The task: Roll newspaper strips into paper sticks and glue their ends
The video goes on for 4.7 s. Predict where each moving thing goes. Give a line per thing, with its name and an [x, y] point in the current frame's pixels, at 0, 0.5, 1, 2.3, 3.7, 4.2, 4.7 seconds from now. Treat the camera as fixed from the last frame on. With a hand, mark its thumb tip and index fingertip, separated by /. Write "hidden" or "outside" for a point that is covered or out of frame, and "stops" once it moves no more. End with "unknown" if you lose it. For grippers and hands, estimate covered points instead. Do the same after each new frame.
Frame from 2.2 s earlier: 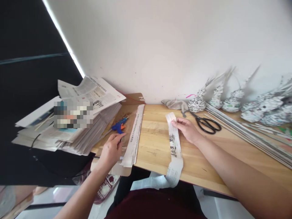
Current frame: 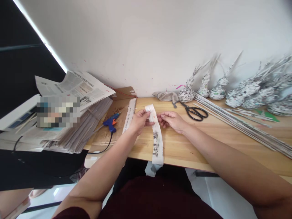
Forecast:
long newspaper strip: [157, 140] [154, 132] [157, 133] [153, 136] [159, 138] [166, 140] [163, 141]
crumpled grey cloth: [166, 97] [166, 97] [166, 97] [166, 97] [168, 102] [165, 116] [172, 109]
left hand: [153, 112]/[151, 113] [145, 97]/[144, 97] [157, 116]/[156, 120] unknown
right hand: [159, 115]/[157, 117] [157, 126]/[154, 128] [163, 115]/[155, 121] [163, 110]/[161, 115] [170, 104]/[168, 105] [167, 108]/[166, 111] [175, 102]/[173, 107]

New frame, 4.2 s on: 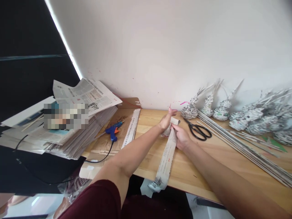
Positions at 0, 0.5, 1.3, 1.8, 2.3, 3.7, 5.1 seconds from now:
long newspaper strip: [167, 157] [165, 157] [164, 154] [159, 151] [160, 154] stops
crumpled grey cloth: [167, 130] [175, 124] [164, 114] [164, 112] [164, 112] [166, 112] [158, 111]
left hand: [171, 110]/[179, 111] [176, 125]/[176, 117] [168, 117]/[167, 121] [162, 118]/[165, 121] [164, 126]/[171, 128] [165, 128]/[170, 131] [163, 120]/[167, 123]
right hand: [171, 123]/[169, 126] [178, 118]/[177, 122] [170, 122]/[167, 127] [168, 124]/[166, 130] [164, 118]/[167, 107] [164, 110]/[170, 115] [163, 107]/[166, 105]

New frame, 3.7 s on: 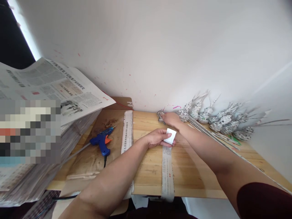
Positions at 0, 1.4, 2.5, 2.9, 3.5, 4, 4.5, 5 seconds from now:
crumpled grey cloth: [161, 116] [154, 115] stops
left hand: [173, 135]/[175, 137] [167, 126]/[170, 128] [172, 130]/[172, 132] [172, 130]/[172, 131] [173, 131]/[171, 133] [175, 132]/[174, 133] stops
right hand: [161, 114]/[165, 119] [163, 111]/[164, 109] [173, 131]/[167, 129] [174, 131]/[167, 129] [173, 132]/[168, 131] [173, 130]/[170, 129] [174, 129]/[171, 129] [173, 130]/[172, 131]

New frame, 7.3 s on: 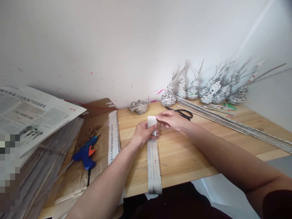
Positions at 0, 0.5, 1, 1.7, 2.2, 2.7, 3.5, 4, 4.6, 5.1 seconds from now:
left hand: [160, 125]/[157, 125] [159, 124]/[159, 125] [158, 123]/[158, 124] [157, 123]/[157, 125] [159, 123]/[158, 125] [158, 123]/[158, 125] [156, 121]/[156, 124] [154, 118]/[155, 122] [149, 116]/[150, 119] [151, 117]/[153, 119]
right hand: [156, 117]/[156, 120] [155, 119]/[155, 121] [155, 117]/[158, 120] [155, 119]/[154, 121] [154, 117]/[158, 121] [155, 119]/[155, 122] [155, 117]/[157, 120] [157, 115]/[155, 112] [136, 109]/[140, 109] [155, 113]/[152, 114]

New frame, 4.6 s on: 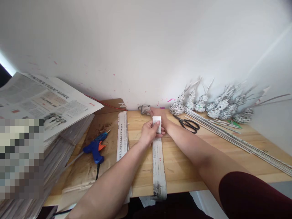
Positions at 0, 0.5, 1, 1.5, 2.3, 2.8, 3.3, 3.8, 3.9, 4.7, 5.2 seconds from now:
left hand: [161, 121]/[161, 124] [163, 122]/[163, 125] [164, 124]/[164, 126] [165, 125]/[164, 128] [165, 126]/[164, 130] [167, 127]/[165, 130] [170, 130]/[166, 130] stops
right hand: [147, 113]/[149, 113] [166, 120]/[163, 120] [167, 124]/[163, 125] [166, 124]/[162, 125] [165, 124]/[162, 126] [165, 124]/[164, 127] [164, 124]/[165, 126] [165, 123]/[166, 128] [165, 125]/[164, 128] [163, 124]/[166, 128] [164, 126]/[164, 127]

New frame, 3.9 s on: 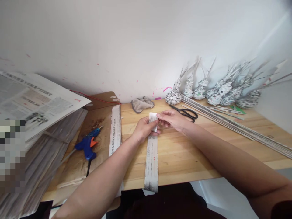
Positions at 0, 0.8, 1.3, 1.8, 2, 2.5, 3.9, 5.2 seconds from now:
left hand: [161, 121]/[160, 122] [164, 121]/[162, 123] [162, 121]/[161, 123] [156, 116]/[159, 121] [156, 117]/[159, 121] [158, 118]/[159, 121] [162, 119]/[162, 121] [163, 122]/[163, 123]

